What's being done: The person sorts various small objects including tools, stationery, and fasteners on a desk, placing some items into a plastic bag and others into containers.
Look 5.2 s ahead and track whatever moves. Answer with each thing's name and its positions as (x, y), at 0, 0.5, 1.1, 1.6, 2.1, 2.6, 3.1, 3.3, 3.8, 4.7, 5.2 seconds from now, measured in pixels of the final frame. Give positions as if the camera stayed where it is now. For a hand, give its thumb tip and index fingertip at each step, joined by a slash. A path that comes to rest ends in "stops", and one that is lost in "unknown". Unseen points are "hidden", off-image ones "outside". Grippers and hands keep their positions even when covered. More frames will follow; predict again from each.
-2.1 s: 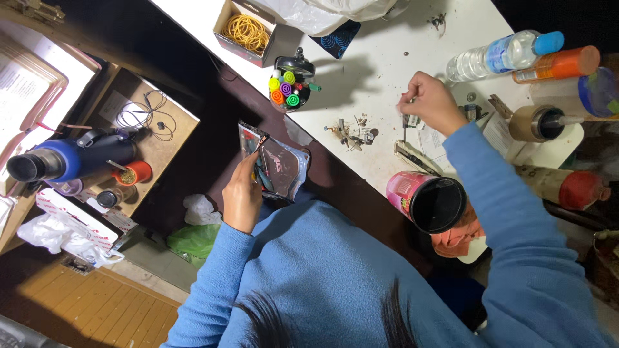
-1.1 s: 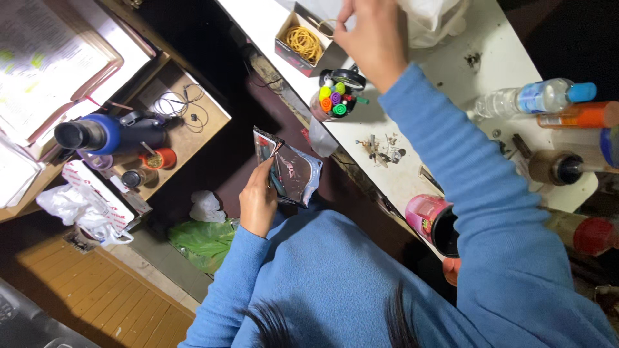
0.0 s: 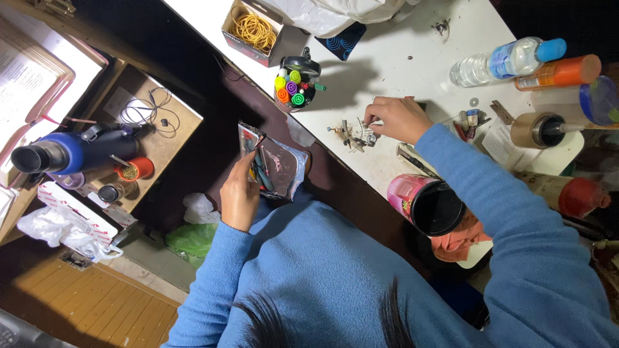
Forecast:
clear plastic tool bag: (275, 164) (272, 165) (279, 165) (276, 168) (276, 169) (275, 169) (271, 172) (272, 170) (275, 164) (272, 169) (256, 170)
small dark metal piece: (371, 122) (396, 83) (384, 96) stops
small wire clip: hidden hidden (373, 123) (384, 93) (384, 93) (386, 82) hidden hidden hidden hidden hidden
red-capped black screwdriver: (404, 125) (404, 125) (404, 125) (404, 125) (404, 125) (404, 125) (404, 125) (404, 125) (401, 122) (375, 138) hidden
left hand: (249, 185)/(256, 152) (249, 187)/(256, 153) (254, 185)/(259, 152) (252, 188)/(258, 154) (251, 189)/(256, 156) (247, 195)/(253, 158) (249, 193)/(253, 160) (250, 192)/(256, 158) (253, 187)/(259, 153) (251, 189)/(258, 151) (233, 189)/(240, 150)
right hand: (374, 125)/(374, 120) (396, 88)/(400, 83) (372, 128)/(376, 120) (372, 130)/(370, 123) (389, 102)/(389, 87) (384, 86)/(382, 78) unknown

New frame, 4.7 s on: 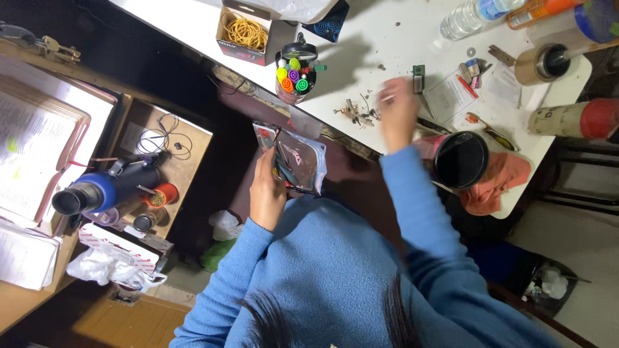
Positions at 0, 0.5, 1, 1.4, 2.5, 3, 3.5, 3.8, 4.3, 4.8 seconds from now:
clear plastic tool bag: (292, 161) (277, 166) (274, 161) (274, 160) (267, 164) (266, 164) (270, 161) (278, 159) (290, 159) (294, 160)
small green circuit board: (419, 78) (416, 75) (394, 66) (395, 60) outside outside outside outside outside hidden
left hand: (277, 185)/(275, 147) (260, 188)/(258, 150) (255, 187)/(253, 147) (255, 186)/(253, 147) (260, 196)/(244, 160) (256, 195)/(243, 158) (251, 185)/(248, 147) (256, 179)/(255, 141) (266, 180)/(263, 144) (272, 181)/(267, 146)
right hand: (369, 100)/(373, 95) (421, 86)/(428, 78) (406, 69)/(406, 62) (399, 67)/(398, 62) outside outside (385, 91)/(390, 80) (469, 111)/(467, 93) (468, 88)/(494, 56) (463, 77)/(473, 65)

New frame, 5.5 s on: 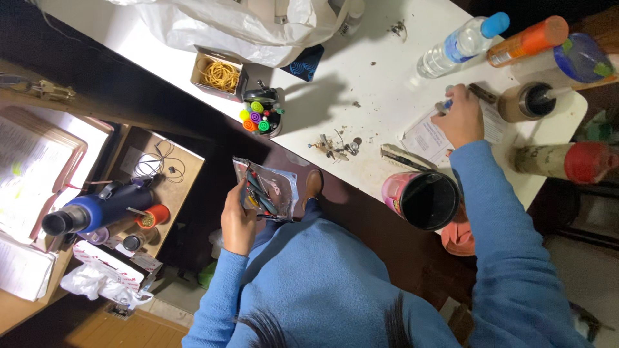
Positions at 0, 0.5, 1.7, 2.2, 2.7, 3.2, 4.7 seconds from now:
clear plastic tool bag: (267, 190) (265, 188) (266, 187) (272, 189) (270, 192) (274, 191) (288, 204)
bunch of small batteries and bits: (446, 105) (451, 193) hidden hidden hidden hidden hidden
thin red tool: (442, 124) (442, 124) (445, 120) (474, 113) (470, 91) (459, 130) hidden
thin dark metal tool: hidden (462, 111) (462, 111) (462, 111) (455, 110) (423, 141) (431, 202)
left hand: (247, 215)/(245, 180) (243, 205)/(240, 173) (242, 202)/(241, 171) (248, 207)/(246, 174) (247, 213)/(246, 180) (253, 214)/(250, 177) (258, 212)/(272, 181)
right hand: (438, 116)/(450, 97) (443, 191)/(455, 166) (445, 131)/(449, 121) (468, 112)/(470, 108) (453, 101)/(465, 94) (433, 133)/(437, 122) (426, 204)/(429, 198)

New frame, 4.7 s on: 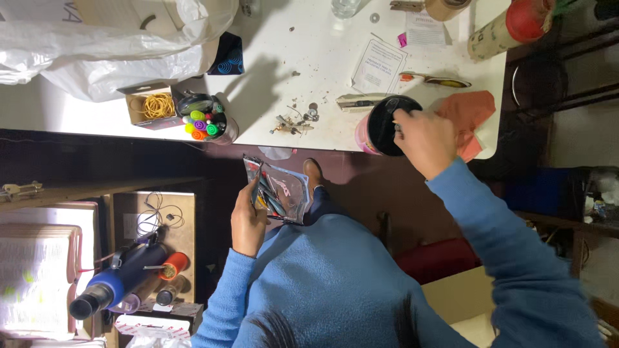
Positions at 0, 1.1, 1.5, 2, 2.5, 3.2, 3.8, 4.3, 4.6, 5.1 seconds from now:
clear plastic tool bag: (280, 192) (281, 185) (277, 187) (253, 196) (263, 202) (286, 194) (312, 185) (316, 182) (316, 182) (310, 180)
cream utility knife: (361, 102) (361, 102) (355, 91) (348, 75) (421, 106) (410, 121) (381, 117) stops
yellow and orange toothbrush: (437, 80) (437, 80) (437, 80) (437, 80) (437, 80) (437, 80) (427, 81) (427, 71) (461, 82) (406, 111)
left hand: (256, 212)/(255, 178) (261, 207)/(257, 176) (257, 209)/(254, 178) (237, 218)/(233, 185) (242, 219)/(243, 186) (265, 213)/(266, 178) (297, 212)/(290, 181) (304, 208)/(295, 178) (304, 208)/(299, 175) (298, 207)/(294, 176)
right hand: (402, 130)/(402, 123) (377, 114)/(377, 103) (348, 100)/(347, 104) (344, 98)/(358, 77) (426, 103)/(442, 86) (412, 133)/(410, 106) (444, 73)/(442, 67) (428, 84)/(429, 72) (451, 89)/(454, 78) (418, 109)/(418, 87)

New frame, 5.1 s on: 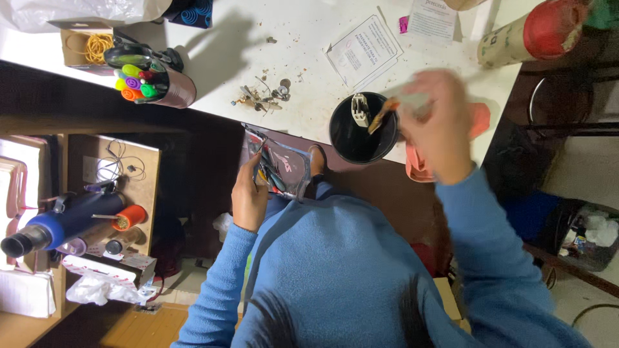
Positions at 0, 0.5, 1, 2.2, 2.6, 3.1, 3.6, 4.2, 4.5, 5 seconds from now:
clear plastic tool bag: (277, 164) (282, 164) (287, 165) (290, 173) (277, 175) (265, 170) (270, 170) (274, 169) (280, 174) (276, 177)
yellow and orange toothbrush: (385, 114) outside stops
small magenta plastic piece: (403, 24) (404, 29) (424, 50) hidden hidden hidden hidden hidden hidden hidden
pink canister with black rim: (364, 128) (364, 128) (364, 128) (388, 110) outside outside outside outside stops
left hand: (258, 190)/(259, 156) (263, 194)/(259, 160) (269, 192)/(266, 158) (273, 196)/(268, 165) (263, 205)/(250, 169) (252, 200)/(232, 172) (256, 203)/(236, 172) (263, 199)/(248, 171) (266, 205)/(253, 175) (267, 207)/(252, 179)
right hand: (400, 113)/(405, 88) (403, 32)/(399, 13) (419, 52)/(424, 44) (403, 139)/(402, 141) outside outside (587, 13)/(580, 5) (576, 1)/outside (463, 3)/outside (474, 5)/outside

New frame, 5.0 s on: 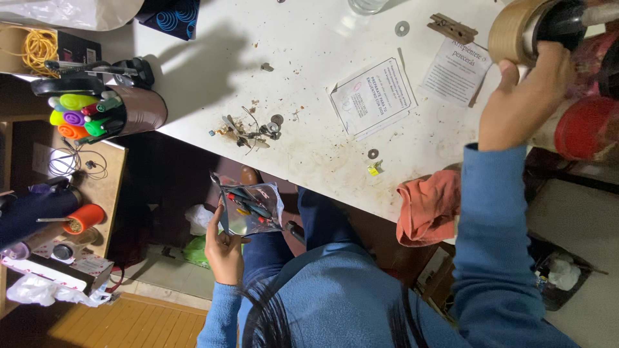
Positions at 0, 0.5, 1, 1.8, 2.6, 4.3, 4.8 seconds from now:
clear plastic tool bag: (250, 207) (242, 198) (242, 204) (231, 200) (245, 200) (226, 204) (225, 206)
black bottle with brown tape roll: (534, 32) (416, 136) stops
flat white stick: (511, 84) (511, 84) (390, 130) (232, 190) (234, 192) (216, 199) (215, 200)
left hand: (235, 239)/(221, 207) (226, 233)/(212, 194) (220, 236)/(208, 197) (221, 229)/(214, 190) (223, 231)/(216, 191) (207, 238)/(191, 199) (205, 243)/(189, 204)
right hand: (499, 67)/(531, 48) (422, 163)/(421, 152) (478, 72)/(501, 65) (259, 197)/(248, 195) outside outside (517, 3)/outside

